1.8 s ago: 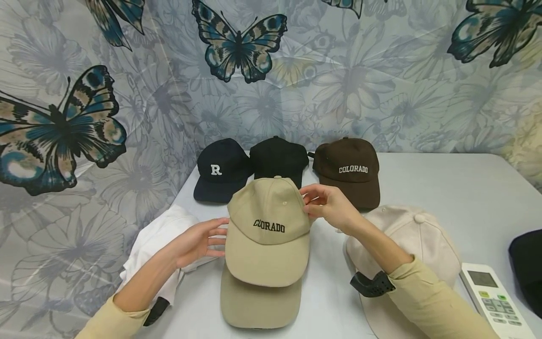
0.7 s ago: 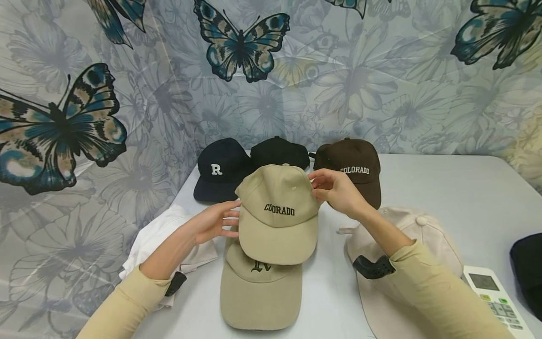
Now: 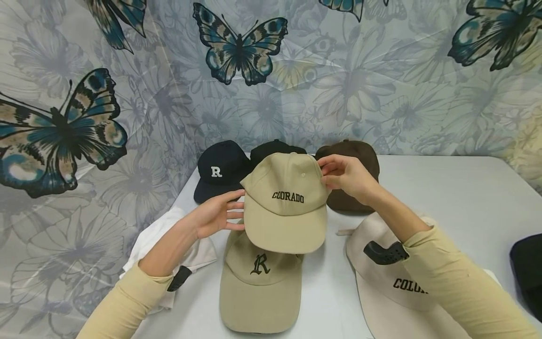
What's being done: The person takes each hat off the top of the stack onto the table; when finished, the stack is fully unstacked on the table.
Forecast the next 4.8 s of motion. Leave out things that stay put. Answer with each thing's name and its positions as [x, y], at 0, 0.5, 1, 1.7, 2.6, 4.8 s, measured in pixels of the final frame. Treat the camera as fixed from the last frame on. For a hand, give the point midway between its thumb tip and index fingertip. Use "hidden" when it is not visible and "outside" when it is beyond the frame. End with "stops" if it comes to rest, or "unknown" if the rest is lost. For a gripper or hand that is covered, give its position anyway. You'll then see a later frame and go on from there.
khaki COLORADO cap: [285, 201] [286, 190] [306, 181] [350, 179] [388, 161] [434, 167]
left hand: [251, 192] [249, 180] [270, 170] [312, 168] [349, 154] [387, 164]
right hand: [327, 173] [329, 163] [350, 153] [390, 139] [429, 113] unknown

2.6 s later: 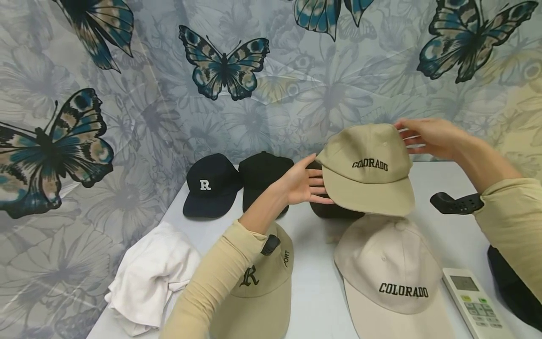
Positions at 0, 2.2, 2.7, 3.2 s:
khaki COLORADO cap: [367, 169] [410, 172] [410, 177] [410, 179]
left hand: [331, 163] [369, 172] [373, 177] [377, 179]

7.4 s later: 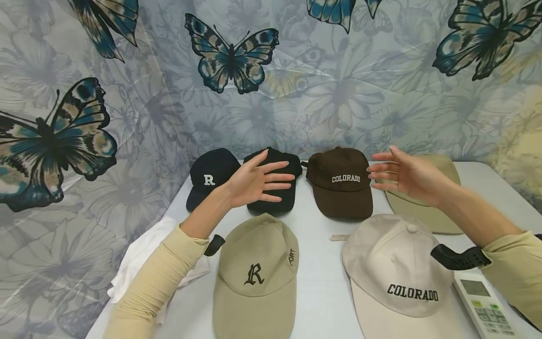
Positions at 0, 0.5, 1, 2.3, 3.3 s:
left hand: [286, 158] [258, 187] [248, 214] [246, 216] unknown
right hand: [390, 154] [356, 176] [320, 215] [291, 244] unknown

